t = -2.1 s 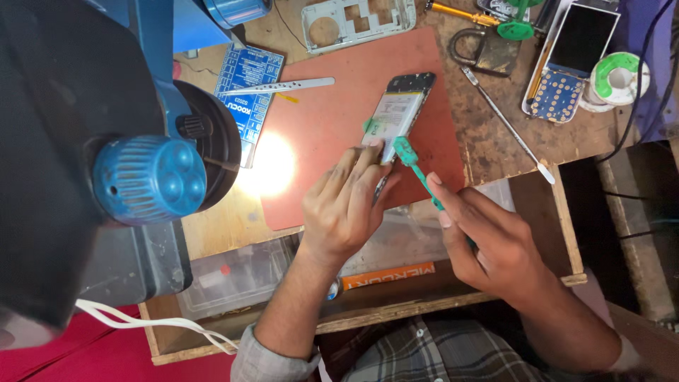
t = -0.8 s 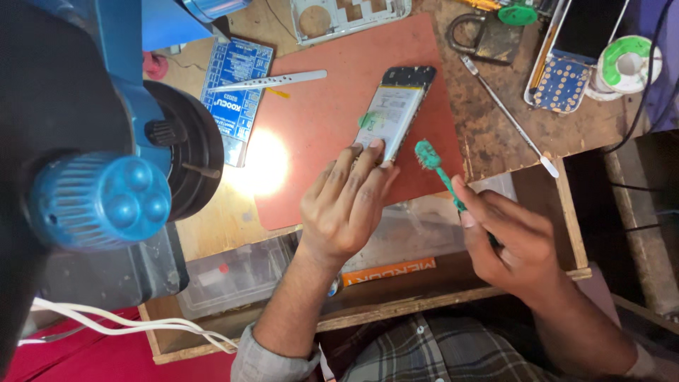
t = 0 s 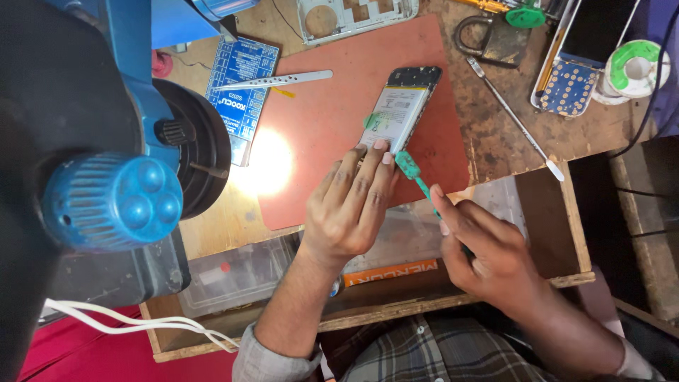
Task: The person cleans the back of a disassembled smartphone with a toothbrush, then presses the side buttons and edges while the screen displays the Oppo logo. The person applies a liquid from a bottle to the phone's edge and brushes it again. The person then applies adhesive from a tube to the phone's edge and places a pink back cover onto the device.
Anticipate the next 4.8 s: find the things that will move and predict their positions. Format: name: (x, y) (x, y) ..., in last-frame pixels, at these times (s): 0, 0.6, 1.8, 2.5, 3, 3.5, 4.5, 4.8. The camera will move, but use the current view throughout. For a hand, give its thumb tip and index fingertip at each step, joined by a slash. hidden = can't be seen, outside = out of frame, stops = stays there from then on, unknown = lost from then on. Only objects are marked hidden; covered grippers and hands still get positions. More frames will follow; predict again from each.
disassembled Oppo smartphone: (390, 126) (388, 126) (388, 124) (387, 125) (384, 125) (386, 125) (395, 131) (435, 232)
green toothbrush: (433, 204) (420, 208) (422, 198) (443, 202) (444, 199) (452, 198) (457, 15) (438, 45)
left hand: (390, 167)/(383, 151) (385, 166)/(380, 150) (387, 163)/(378, 151) (387, 164)/(378, 152) (385, 164)/(376, 152) (386, 165)/(377, 153) (390, 166)/(378, 155) (422, 265)/(410, 255)
right hand: (452, 227)/(435, 187) (438, 221)/(425, 183) (435, 214)/(426, 180) (455, 213)/(448, 181) (456, 216)/(448, 181) (472, 216)/(459, 177) (451, 148)/(462, 79) (467, 228)/(458, 213)

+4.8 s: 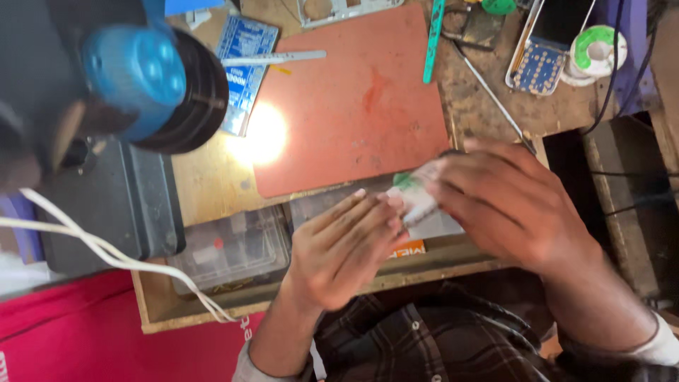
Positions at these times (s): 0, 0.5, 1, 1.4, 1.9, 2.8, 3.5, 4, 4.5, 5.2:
disassembled Oppo smartphone: (416, 197) (463, 301) (426, 307) (448, 318) (458, 336) (460, 343) (455, 337) (459, 346) stops
left hand: (404, 230)/(392, 216) (449, 359)/(448, 351) (428, 326)/(405, 253) (456, 334)/(438, 279) (475, 361)/(453, 303) (479, 368)/(456, 314) (474, 346)/(457, 318) (476, 361)/(452, 319) (477, 368)/(451, 326) (477, 370)/(449, 329)
right hand: (447, 197)/(437, 179) (500, 308)/(515, 308) (455, 331)/(467, 321) (485, 337)/(479, 334) (491, 359)/(491, 356) (494, 366)/(509, 374) (486, 354)/(502, 355) (491, 363)/(507, 366) stops

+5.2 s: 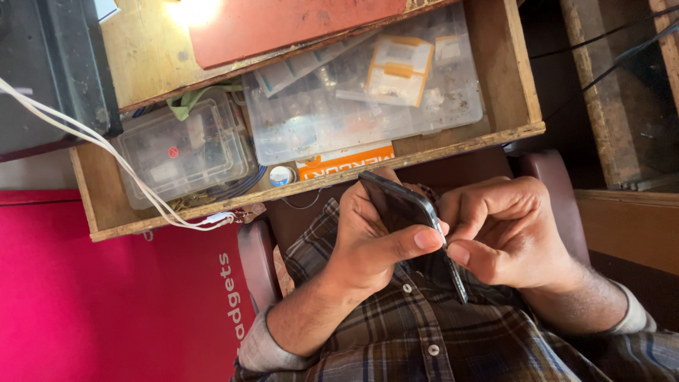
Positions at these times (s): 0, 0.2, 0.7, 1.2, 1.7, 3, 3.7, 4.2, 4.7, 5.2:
disassembled Oppo smartphone: (418, 232) (419, 232) (421, 234) (423, 235) (422, 236) (418, 208) (414, 194) (415, 196) stops
left hand: (433, 240)/(408, 210) (434, 236)/(409, 208) (434, 241)/(407, 213) (436, 242)/(407, 218) (433, 243)/(404, 215) (426, 196)/(420, 182) (424, 171)/(416, 156) (426, 175)/(418, 160) (427, 181)/(418, 167) (426, 182)/(420, 170)
right hand: (451, 248)/(468, 251) (451, 248)/(468, 251) (452, 251)/(470, 255) (453, 253)/(473, 256) (453, 253)/(470, 257) (449, 209)/(468, 214) (448, 188)/(460, 190) (450, 191)/(463, 193) (449, 195)/(464, 198) (450, 197)/(466, 199)

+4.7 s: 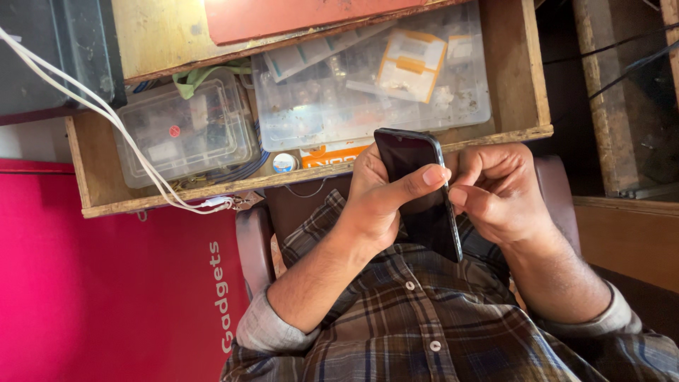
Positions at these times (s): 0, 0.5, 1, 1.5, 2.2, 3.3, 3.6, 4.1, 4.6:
disassembled Oppo smartphone: (420, 193) (421, 195) (404, 188) (403, 177) (420, 190) (412, 191) (414, 196) stops
left hand: (435, 175)/(427, 161) (436, 176)/(428, 164) (388, 185)/(383, 148) (324, 168)/(407, 97) (365, 174)/(451, 115) (410, 183)/(391, 132) (417, 182)/(397, 165) (425, 183)/(401, 166) (427, 184)/(406, 165)
right hand: (453, 192)/(468, 195) (455, 194)/(470, 197) (427, 241)/(438, 197) (396, 227)/(404, 208) (462, 170)/(459, 141) (431, 206)/(433, 201) (441, 208)/(444, 212) (442, 209)/(457, 211) (446, 210)/(461, 210)

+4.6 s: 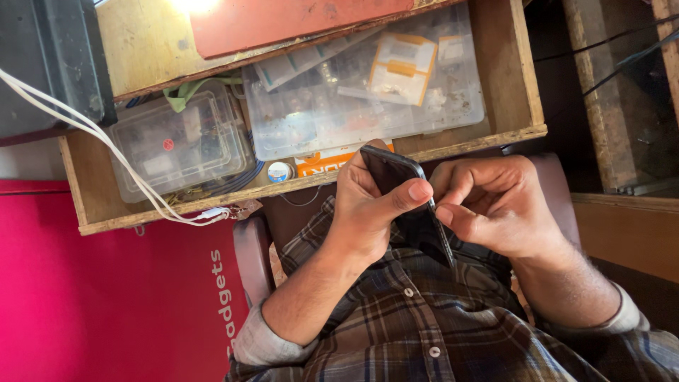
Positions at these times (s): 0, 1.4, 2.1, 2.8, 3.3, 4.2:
disassembled Oppo smartphone: (413, 204) (415, 203) (415, 204) (415, 204) (416, 204) (372, 166)
left hand: (422, 190)/(401, 170) (425, 185)/(400, 170) (425, 185)/(406, 168) (426, 184)/(406, 167) (426, 185)/(407, 168) (358, 135)/(356, 122)
right hand: (443, 214)/(457, 214) (442, 210)/(458, 214) (445, 212)/(461, 215) (445, 211)/(461, 214) (445, 211)/(461, 214) (404, 196)/(399, 174)

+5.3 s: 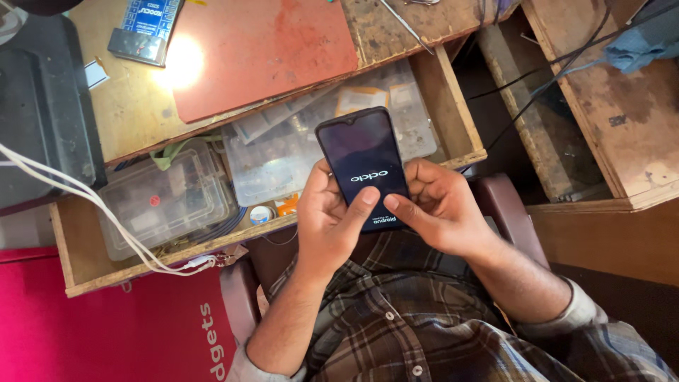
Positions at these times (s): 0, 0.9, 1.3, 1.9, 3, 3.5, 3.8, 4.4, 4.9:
disassembled Oppo smartphone: (368, 174) (368, 199) (378, 207) (384, 212) (360, 192) (333, 181) (333, 183) (361, 197) (366, 200)
left hand: (372, 191)/(356, 159) (401, 221)/(372, 162) (414, 233)/(384, 169) (421, 241)/(393, 174) (384, 204)/(364, 157) (358, 188)/(337, 150) (358, 191)/(337, 150) (380, 207)/(372, 160) (384, 211)/(377, 160)
right hand: (390, 200)/(390, 194) (404, 249)/(404, 219) (421, 225)/(416, 217) (422, 213)/(427, 225) (412, 130)/(409, 131) (332, 17)/outside unknown

